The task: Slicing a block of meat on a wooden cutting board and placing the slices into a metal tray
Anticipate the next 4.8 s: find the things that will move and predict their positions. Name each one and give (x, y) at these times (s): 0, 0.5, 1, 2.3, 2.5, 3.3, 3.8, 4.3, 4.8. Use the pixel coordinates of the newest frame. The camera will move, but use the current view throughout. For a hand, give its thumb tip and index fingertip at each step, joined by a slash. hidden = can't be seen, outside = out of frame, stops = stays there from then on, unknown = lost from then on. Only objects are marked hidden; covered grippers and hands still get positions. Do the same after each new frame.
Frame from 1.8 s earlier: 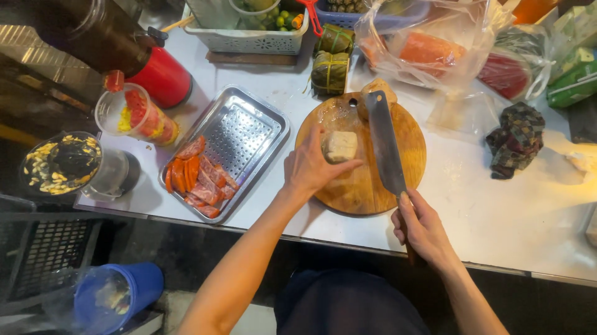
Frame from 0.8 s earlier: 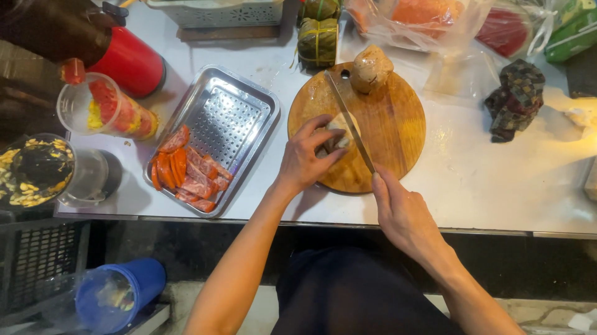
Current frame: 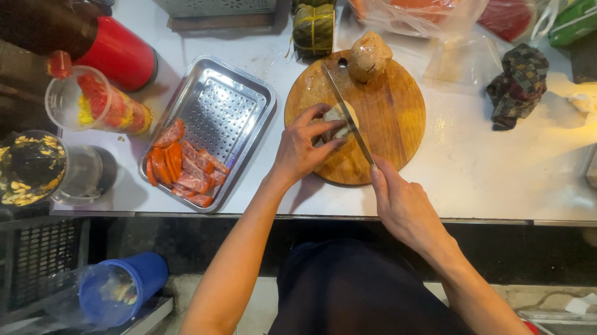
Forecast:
large knife with wooden handle: (355, 133) (363, 151) (353, 135) (371, 134) (386, 146) (346, 137) (353, 150) (349, 143) (342, 137)
pale block of pork loaf: (339, 123) (337, 120) (335, 116) (338, 119) (334, 118) (325, 130) (328, 129) (329, 122) (327, 120)
square slab of pork loaf: hidden hidden hidden (377, 113) (398, 110) (384, 110) stops
left hand: (340, 141)/(343, 123) (339, 138)/(340, 123) (341, 137)/(340, 120) (345, 138)/(343, 118) (402, 120)/(402, 109) (337, 141)/(332, 127) stops
right hand: (373, 169)/(365, 160) (383, 186)/(372, 181) (366, 168)/(367, 160) (394, 154)/(380, 178) (398, 150)/(384, 174) (366, 170)/(359, 156) (374, 188)/(366, 172) (368, 175)/(360, 161) (359, 165)/(355, 156)

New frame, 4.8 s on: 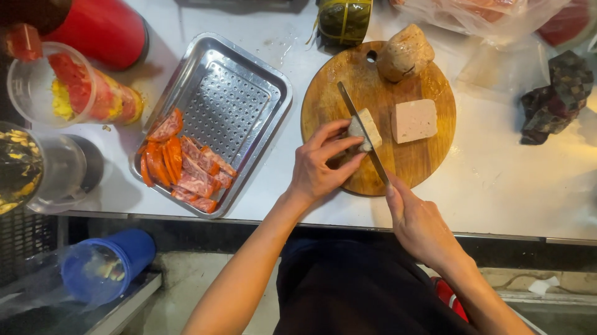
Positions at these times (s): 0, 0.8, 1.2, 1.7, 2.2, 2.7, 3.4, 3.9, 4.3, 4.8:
large knife with wooden handle: (370, 150) (396, 141) (432, 142) (421, 158) (425, 158) (392, 187) (389, 177) (380, 159) (390, 187) (386, 185)
pale block of pork loaf: (357, 133) (356, 140) (356, 138) (357, 136) (368, 147) (364, 146) (363, 150) (360, 153) (356, 157) (354, 158)
square slab of pork loaf: (415, 121) (415, 121) (428, 118) (444, 115) (467, 108) stops
square slab of pork loaf: hidden (404, 111) (407, 107) (411, 102) (437, 97) stops
left hand: (362, 155)/(361, 139) (369, 159)/(364, 139) (448, 120)/(458, 99) (376, 157)/(353, 111) (367, 167)/(366, 142) (366, 165)/(356, 155) (365, 167)/(359, 149) (364, 167)/(363, 147) (365, 166)/(358, 151) (361, 168)/(355, 151)
right hand: (390, 187)/(381, 170) (418, 159)/(403, 182) (447, 159)/(425, 181) (439, 194)/(426, 182) (430, 221)/(436, 180) (409, 234)/(408, 206) (410, 222)/(405, 194) (397, 194)/(393, 175) (418, 235)/(410, 211) (412, 234)/(408, 202)

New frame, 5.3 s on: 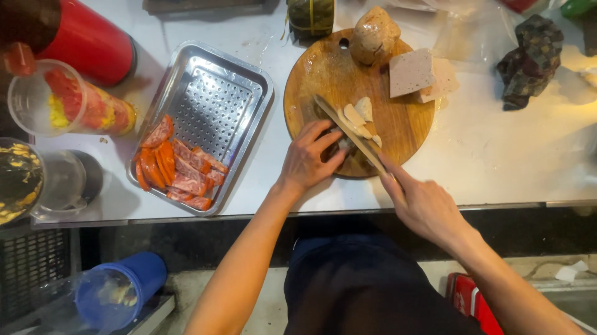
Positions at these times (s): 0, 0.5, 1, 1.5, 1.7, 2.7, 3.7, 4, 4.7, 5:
large knife with wooden handle: (360, 144) (351, 136) (360, 147) (371, 167) (350, 140) (362, 153) (345, 141) (361, 151) (360, 161) (351, 152)
right hand: (382, 178)/(376, 164) (375, 168)/(370, 150) (385, 181)/(381, 159) (406, 213)/(396, 186) (377, 174)/(373, 158) (386, 189)/(376, 173) (371, 174)/(364, 161) (386, 185)/(375, 172) (387, 200)/(378, 185) (377, 188)/(368, 172)

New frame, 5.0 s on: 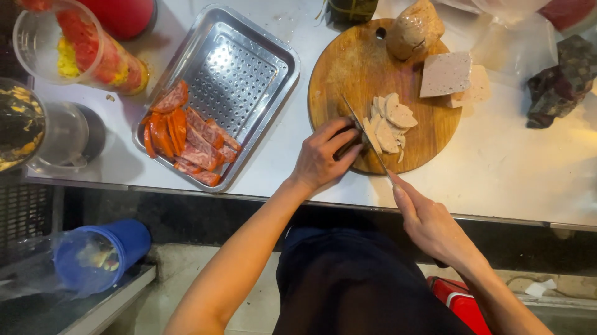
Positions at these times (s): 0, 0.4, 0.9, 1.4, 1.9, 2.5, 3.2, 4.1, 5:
large knife with wooden handle: (373, 149) (396, 142) (407, 163) (429, 191) (383, 184) (280, 153) (531, 141) (399, 150) (400, 140)
square slab of pork loaf: (446, 74) (446, 74) (446, 74) (446, 74) (446, 74) (446, 74) (458, 82) (382, 129) (384, 127)
pile of thin pork loaf slices: (390, 123) (390, 123) (413, 127) (407, 123) (374, 107) (283, 104) (193, 100) stops
left hand: (363, 146)/(359, 135) (368, 143)/(363, 129) (387, 126)/(380, 130) (428, 133)/(401, 94) (390, 114)/(386, 95) (213, 86)/(201, 72) (434, 104)/(449, 72) (385, 148)/(375, 135) (384, 147)/(377, 125)
right hand: (396, 189)/(386, 172) (411, 177)/(398, 202) (415, 208)/(421, 177) (439, 228)/(427, 230) (387, 199)/(373, 199) (308, 162)/(294, 167) (531, 189)/(506, 191) (410, 201)/(417, 174) (415, 180)/(413, 162)

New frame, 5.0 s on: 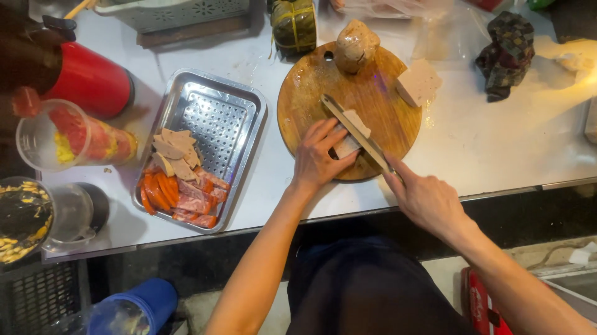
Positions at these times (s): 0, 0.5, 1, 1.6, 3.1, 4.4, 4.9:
large knife with wooden handle: (366, 143) (372, 165) (362, 148) (353, 137) (352, 144) (359, 167) (343, 139)
left hand: (355, 153)/(344, 135) (355, 152)/(338, 139) (353, 156)/(341, 136) (349, 157)/(339, 136) (347, 158)/(335, 141) stops
right hand: (388, 176)/(385, 160) (400, 208)/(396, 186) (383, 180)/(380, 161) (374, 165)/(371, 150) (373, 174)/(372, 162) (389, 203)/(383, 186) (367, 170)/(364, 158)

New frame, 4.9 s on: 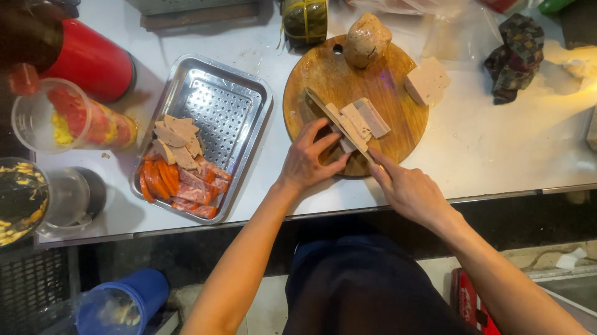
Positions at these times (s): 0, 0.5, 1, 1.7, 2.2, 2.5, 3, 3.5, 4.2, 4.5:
large knife with wooden handle: (349, 134) (365, 166) (367, 136) (364, 166) (359, 149) (356, 150) (354, 148) (369, 127) (394, 164) (430, 159)
square slab of pork loaf: (350, 131) (350, 143) (344, 137) (340, 139) (343, 137) (343, 137) (344, 133) (350, 129) (373, 119) (369, 122)
left hand: (347, 155)/(339, 136) (347, 153)/(335, 141) (346, 155)/(339, 137) (346, 156)/(334, 139) (347, 155)/(337, 136) (348, 156)/(336, 138) (348, 155)/(337, 137) (356, 145)/(340, 118) (351, 109)/(341, 92) (357, 120)/(337, 100)
right hand: (372, 167)/(369, 155) (395, 204)/(388, 189) (390, 165)/(382, 155) (391, 201)/(384, 187) (383, 180)/(373, 176) (382, 184)/(373, 175) (379, 180)/(371, 171) (390, 169)/(378, 162) (427, 212)/(414, 193) (453, 197)/(431, 192)

